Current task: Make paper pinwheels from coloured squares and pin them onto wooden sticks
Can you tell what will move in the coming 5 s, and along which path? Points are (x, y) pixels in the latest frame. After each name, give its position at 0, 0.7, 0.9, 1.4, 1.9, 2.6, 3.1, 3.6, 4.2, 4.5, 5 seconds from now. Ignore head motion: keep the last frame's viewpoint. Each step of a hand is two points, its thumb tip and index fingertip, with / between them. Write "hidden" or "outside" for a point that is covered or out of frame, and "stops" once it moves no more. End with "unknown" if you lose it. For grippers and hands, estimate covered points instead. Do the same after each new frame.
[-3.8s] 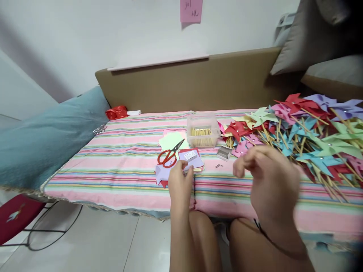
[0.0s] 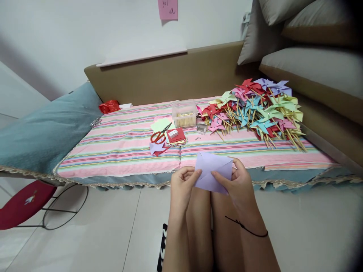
purple paper square with diagonal cuts: (213, 172) (211, 171) (209, 170) (209, 170) (216, 167) (207, 172) (207, 174) (208, 173) (203, 172) (203, 172) (201, 170)
left hand: (202, 170)/(201, 172) (205, 172)/(200, 173) (203, 170)/(197, 172) (196, 166)/(197, 170) (188, 162)/(191, 160) (200, 170)/(196, 168) (194, 166)/(188, 164) (195, 165)/(191, 164) (204, 169)/(199, 165) (204, 169)/(200, 164) (203, 171)/(197, 166)
right hand: (211, 171)/(221, 161) (210, 170)/(218, 159) (217, 162)/(219, 156) (211, 167)/(220, 157) (220, 170)/(220, 167) (220, 166)/(223, 153) (215, 169)/(216, 164) (215, 169)/(217, 167) (215, 171)/(212, 168) (212, 172)/(209, 170) (211, 170)/(216, 160)

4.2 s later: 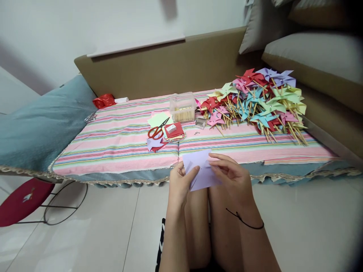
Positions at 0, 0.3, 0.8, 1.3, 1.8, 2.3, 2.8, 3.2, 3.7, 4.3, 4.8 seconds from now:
purple paper square with diagonal cuts: (201, 169) (201, 169) (199, 167) (201, 170) (202, 173) (203, 177) stops
left hand: (202, 166)/(197, 161) (202, 166)/(198, 161) (201, 167)/(195, 162) (202, 169)/(198, 165) (196, 168)/(193, 164) (202, 171)/(201, 170) (204, 171)/(194, 165) (203, 171)/(191, 165) (204, 171)/(192, 164) (203, 171)/(190, 163) (201, 171)/(186, 161)
right hand: (214, 168)/(210, 165) (210, 168)/(208, 167) (209, 167)/(215, 156) (206, 168)/(216, 156) (205, 170)/(214, 157) (206, 171)/(214, 157) (205, 171)/(213, 157) (204, 172)/(212, 157) (204, 171)/(214, 157) (204, 172)/(213, 157) (203, 174)/(212, 157)

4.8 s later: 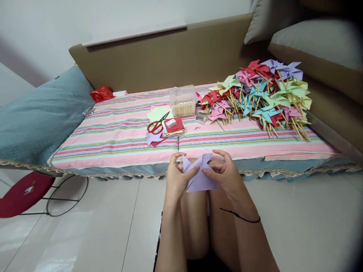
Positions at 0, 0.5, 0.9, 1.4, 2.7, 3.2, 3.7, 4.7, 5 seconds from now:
left hand: (201, 166)/(185, 156) (202, 166)/(186, 156) (204, 167)/(187, 157) (197, 165)/(186, 158) (203, 170)/(204, 170) (203, 168)/(199, 164) (200, 179)/(199, 170) (204, 171)/(201, 172) (207, 169)/(194, 163)
right hand: (203, 169)/(212, 152) (204, 169)/(213, 152) (204, 169)/(214, 153) (206, 171)/(215, 155) (206, 167)/(216, 153) (204, 169)/(215, 153) (210, 165)/(220, 153) (207, 169)/(217, 154) (207, 168)/(218, 154)

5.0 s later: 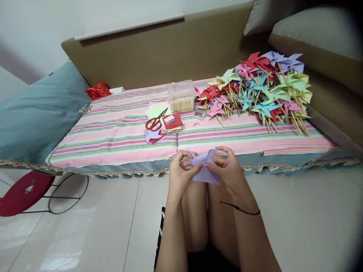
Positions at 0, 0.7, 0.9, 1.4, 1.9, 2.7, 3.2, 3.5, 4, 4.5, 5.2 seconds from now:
purple paper square with diagonal cuts: (205, 166) (204, 165) (204, 165) (203, 164) (201, 162) (204, 165) (204, 165) (204, 165) (200, 162) (203, 168) (203, 177)
left hand: (205, 165)/(192, 159) (205, 163)/(189, 154) (205, 163)/(187, 153) (204, 162)/(186, 153) (202, 159)/(184, 155) (204, 164)/(186, 155) (205, 164)/(186, 155) (204, 164)/(186, 155) (200, 159)/(181, 155) (199, 169)/(186, 154) (202, 178)/(193, 161)
right hand: (205, 164)/(216, 150) (206, 161)/(216, 149) (206, 162)/(216, 149) (205, 162)/(215, 149) (204, 159)/(214, 146) (206, 160)/(218, 146) (206, 161)/(218, 146) (206, 161)/(217, 146) (203, 159)/(215, 145) (206, 168)/(214, 150) (203, 177)/(206, 155)

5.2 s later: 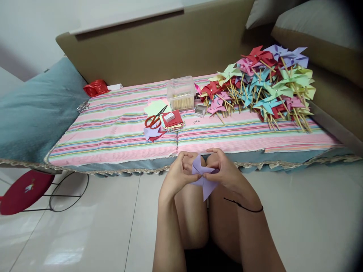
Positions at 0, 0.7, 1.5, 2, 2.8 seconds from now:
purple paper square with diagonal cuts: (203, 175) (200, 157) (198, 157) (201, 160) (202, 160)
left hand: (202, 177)/(193, 159) (199, 158)/(181, 155) (197, 158)/(179, 155) (200, 160)/(180, 154) (202, 161)/(183, 152)
right hand: (204, 175)/(206, 153) (210, 152)/(213, 150) (202, 159)/(201, 157) (203, 161)/(216, 149) (204, 160)/(214, 146)

